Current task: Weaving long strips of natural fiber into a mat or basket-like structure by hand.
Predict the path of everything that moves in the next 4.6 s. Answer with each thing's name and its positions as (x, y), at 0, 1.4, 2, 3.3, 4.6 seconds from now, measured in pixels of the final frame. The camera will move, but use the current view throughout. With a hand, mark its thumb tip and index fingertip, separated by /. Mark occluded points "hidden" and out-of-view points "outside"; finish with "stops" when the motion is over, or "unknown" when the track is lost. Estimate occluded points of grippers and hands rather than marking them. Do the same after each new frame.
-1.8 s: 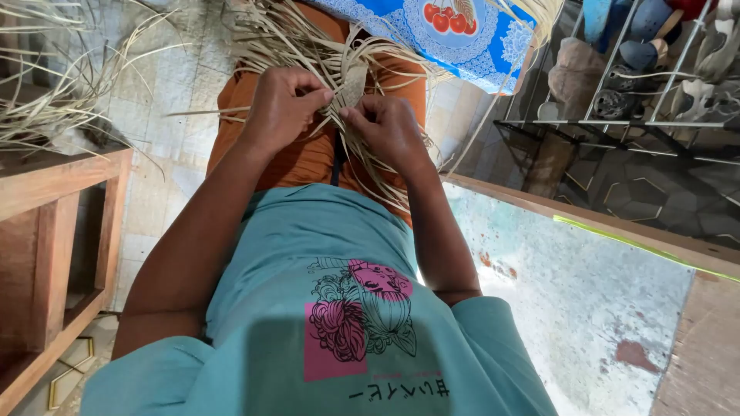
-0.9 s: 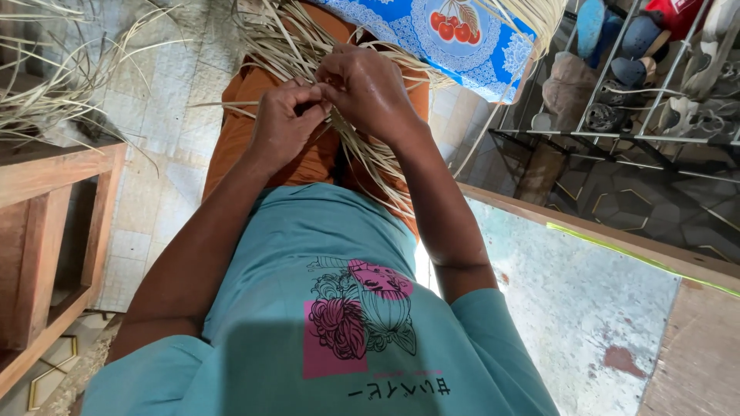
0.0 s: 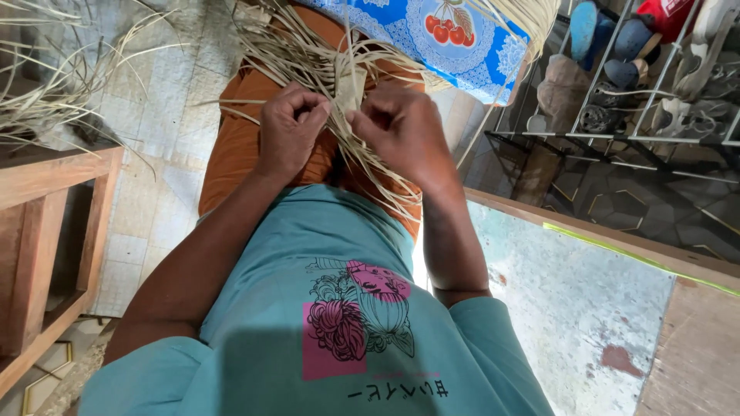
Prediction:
left hand: (326, 102)/(329, 105) (330, 99)/(333, 109) (333, 97)/(335, 105) (339, 98)/(337, 109) (348, 88)/(344, 96)
right hand: (351, 120)/(365, 133) (319, 85)/(329, 97) (352, 99)/(356, 100) (348, 85)/(352, 85) (370, 110)/(381, 132)

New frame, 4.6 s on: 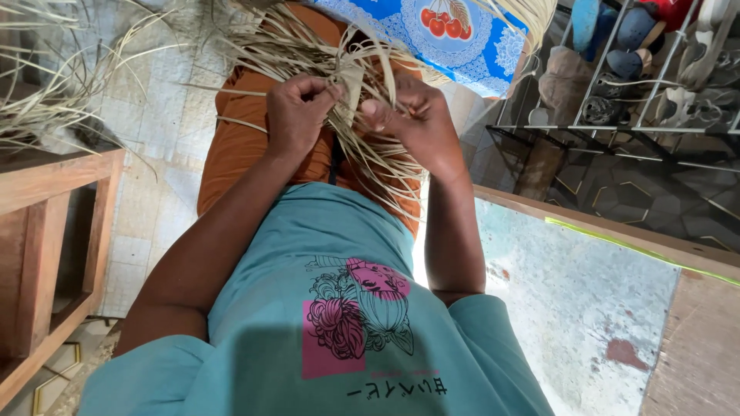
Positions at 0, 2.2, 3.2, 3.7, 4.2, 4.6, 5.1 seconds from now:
left hand: (343, 85)/(340, 93) outside (333, 93)/(333, 97) (333, 91)/(333, 100) (336, 89)/(334, 99) (338, 85)/(338, 91) (360, 98)/(351, 95)
right hand: (363, 106)/(375, 128) (356, 148)/(364, 154) (446, 200)/(453, 224) (443, 233)/(439, 217) (396, 129)/(394, 131) (334, 116)/(354, 138) (340, 125)/(347, 128)

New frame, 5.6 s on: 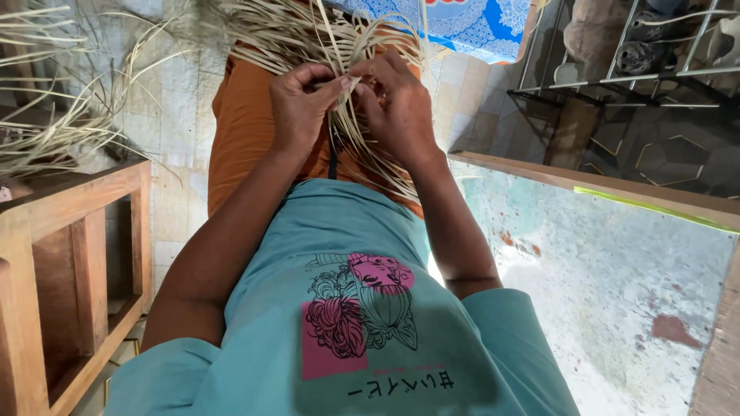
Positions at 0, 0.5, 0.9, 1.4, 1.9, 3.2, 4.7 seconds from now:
partly woven straw piece with loose fiber strips: (345, 79) (344, 79) (347, 72) (359, 69) (358, 67) (343, 70) (339, 70)
left hand: (349, 79)/(342, 84) (347, 73)/(337, 79) (347, 69)/(342, 70) (297, 72)/(306, 85) (357, 69)/(338, 98) (327, 69)/(319, 71) (324, 82)/(321, 87)
right hand: (360, 84)/(355, 74) (361, 75)/(344, 63) (349, 62)/(356, 69) (264, 110)/(269, 97) (216, 199)/(213, 203) (333, 98)/(340, 112) (332, 87)/(344, 114)

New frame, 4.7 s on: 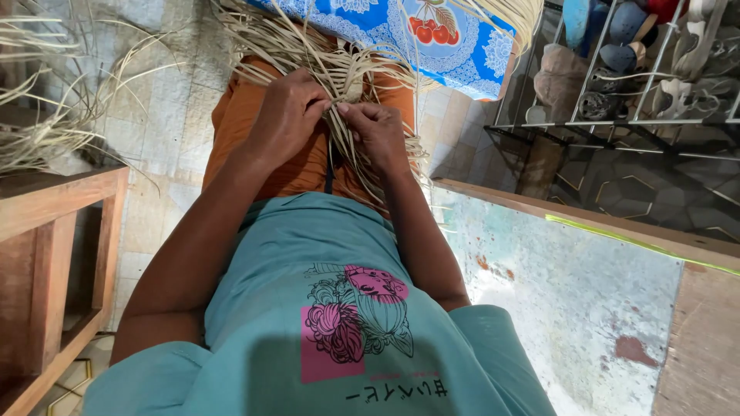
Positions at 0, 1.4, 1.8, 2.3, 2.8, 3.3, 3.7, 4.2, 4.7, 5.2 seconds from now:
right hand: (339, 104)/(348, 129) (332, 123)/(332, 119) (353, 121)/(354, 126) (346, 121)/(352, 120) (345, 123)/(350, 125) (342, 89)/(340, 97) (330, 80)/(333, 86) (333, 110)/(360, 125) (357, 103)/(366, 116) (341, 95)/(346, 96)

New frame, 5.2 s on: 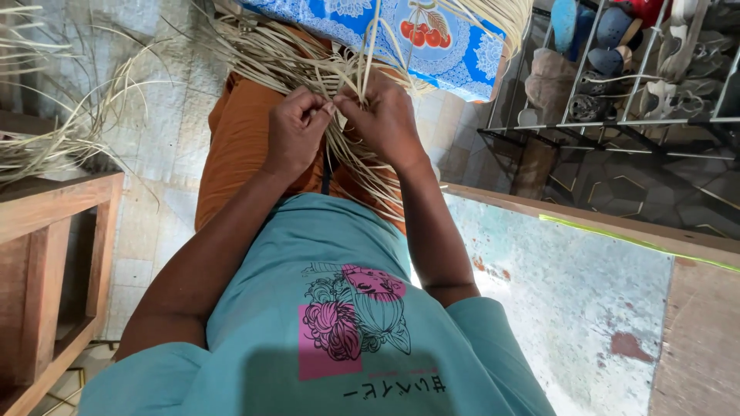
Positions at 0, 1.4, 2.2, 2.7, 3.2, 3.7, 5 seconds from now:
left hand: (332, 103)/(328, 116) (327, 103)/(313, 118) (335, 95)/(320, 117) (346, 89)/(344, 66) outside/(274, 1) (349, 102)/(332, 107) (350, 94)/(342, 92)
right hand: (335, 98)/(340, 100) (329, 76)/(339, 72) (432, 98)/(523, 67) (350, 133)/(355, 116) (355, 164)/(359, 160) (351, 150)/(356, 158) (357, 92)/(342, 74)

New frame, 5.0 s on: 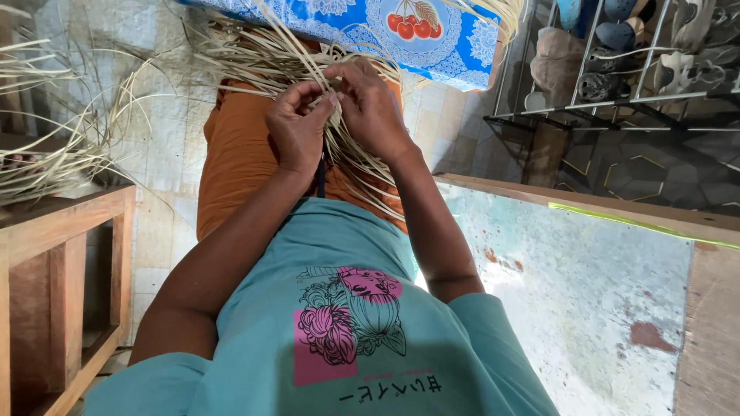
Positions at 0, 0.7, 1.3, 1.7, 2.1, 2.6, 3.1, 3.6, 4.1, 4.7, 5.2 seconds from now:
partly woven straw piece with loose fiber strips: (333, 102) (338, 98) (349, 95) (343, 104) (334, 90) (328, 86) (325, 93) (319, 99) (317, 99) (318, 92) (323, 101)
left hand: (337, 94)/(329, 92) (333, 86)/(323, 94) (334, 98)/(336, 102) (331, 96)/(312, 124) (278, 89)/(285, 111) (305, 77)/(299, 93) (310, 96)/(309, 95) (306, 109)/(303, 115) (305, 114)/(307, 108) (300, 117)/(306, 113) (310, 116)/(307, 119)
right hand: (343, 91)/(326, 74) (333, 90)/(336, 79) (186, 181)/(197, 184) (195, 225)/(203, 233) (346, 101)/(368, 122) (325, 104)/(358, 130) (317, 107)/(321, 124) (314, 117)/(313, 127) (313, 104)/(317, 105) (287, 117)/(298, 121) (312, 142)/(322, 147)

